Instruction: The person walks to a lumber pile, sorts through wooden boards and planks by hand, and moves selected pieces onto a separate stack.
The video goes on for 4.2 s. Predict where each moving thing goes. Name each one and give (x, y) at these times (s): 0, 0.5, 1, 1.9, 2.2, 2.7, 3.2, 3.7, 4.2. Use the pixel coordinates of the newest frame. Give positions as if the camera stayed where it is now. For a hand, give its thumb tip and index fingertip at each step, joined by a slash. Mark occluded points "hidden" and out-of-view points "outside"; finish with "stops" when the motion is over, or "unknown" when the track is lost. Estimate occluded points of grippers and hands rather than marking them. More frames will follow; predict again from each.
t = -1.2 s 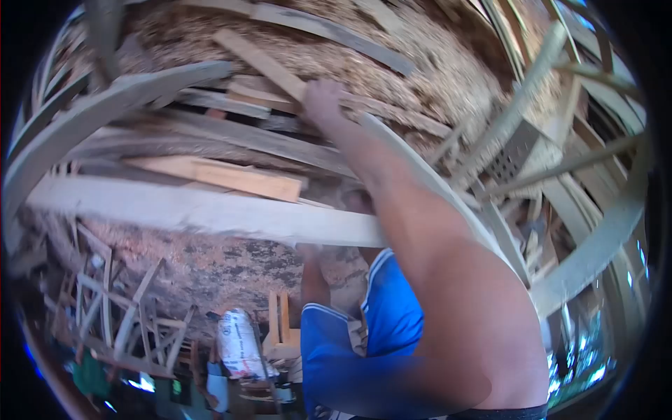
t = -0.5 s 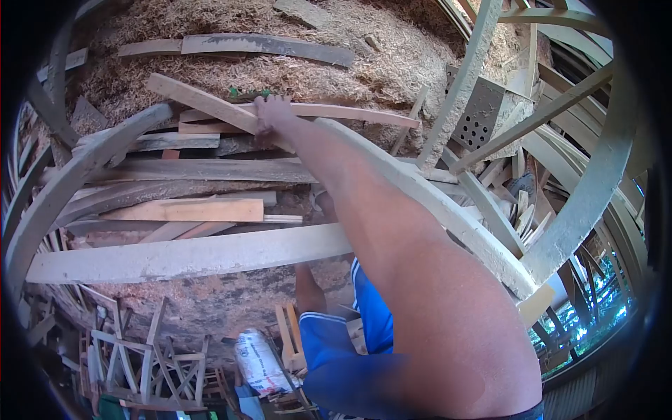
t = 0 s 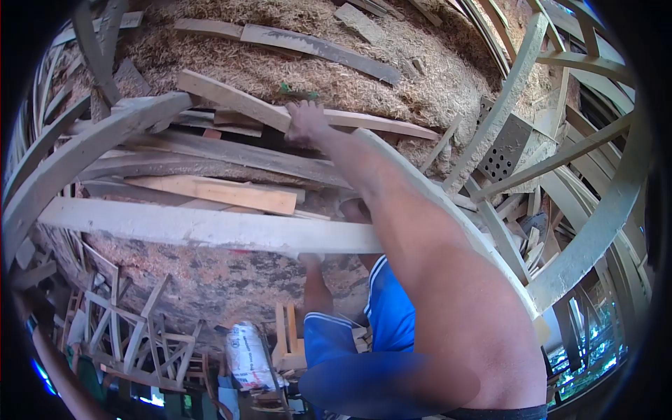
long curved pale plank: (289, 122) (325, 10) (243, 279) (176, 181) (203, 188) stops
weathered gray board: (320, 48) (320, 48) (320, 48) (320, 48) (320, 48) (307, 44) (234, 44) (249, 65) (345, 62)
short tan board: (209, 27) (209, 27) (209, 27) (209, 27) (209, 27) (209, 27) (219, 31) (234, 52) (337, 43)
long thin gray strip: hidden (36, 266) hidden hidden hidden hidden (30, 290) hidden hidden
right hand: (290, 131)/(293, 102) (343, 90)/(323, 21) (271, 337)/(213, 283) (151, 202)/(140, 177) (193, 271)/(181, 241) (325, 53)/(328, 40) (252, 54)/(255, 29) (273, 77)/(282, 57) (379, 96)/(401, 72)

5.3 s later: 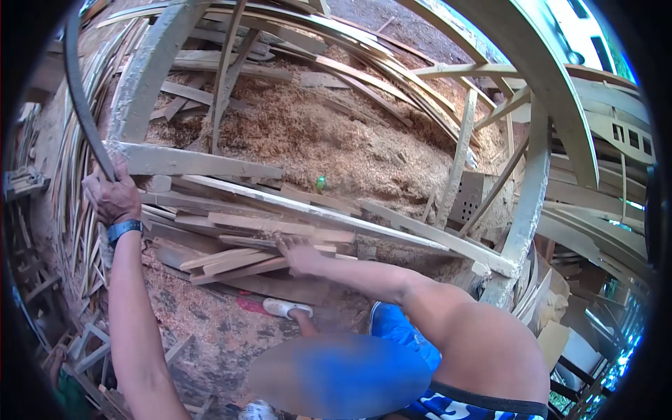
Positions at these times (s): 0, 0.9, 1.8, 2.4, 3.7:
long thin gray strip: (92, 142) (148, 264) (136, 419) hidden (69, 304)
left hand: (120, 151)/(106, 162) (175, 295)/(169, 289) outside/(143, 416) (131, 390)/(131, 382) (73, 313)/(76, 314)
right hand: (293, 267)/(281, 239) (411, 352)/(419, 332) outside (186, 350)/(194, 343) (119, 308)/(121, 309)

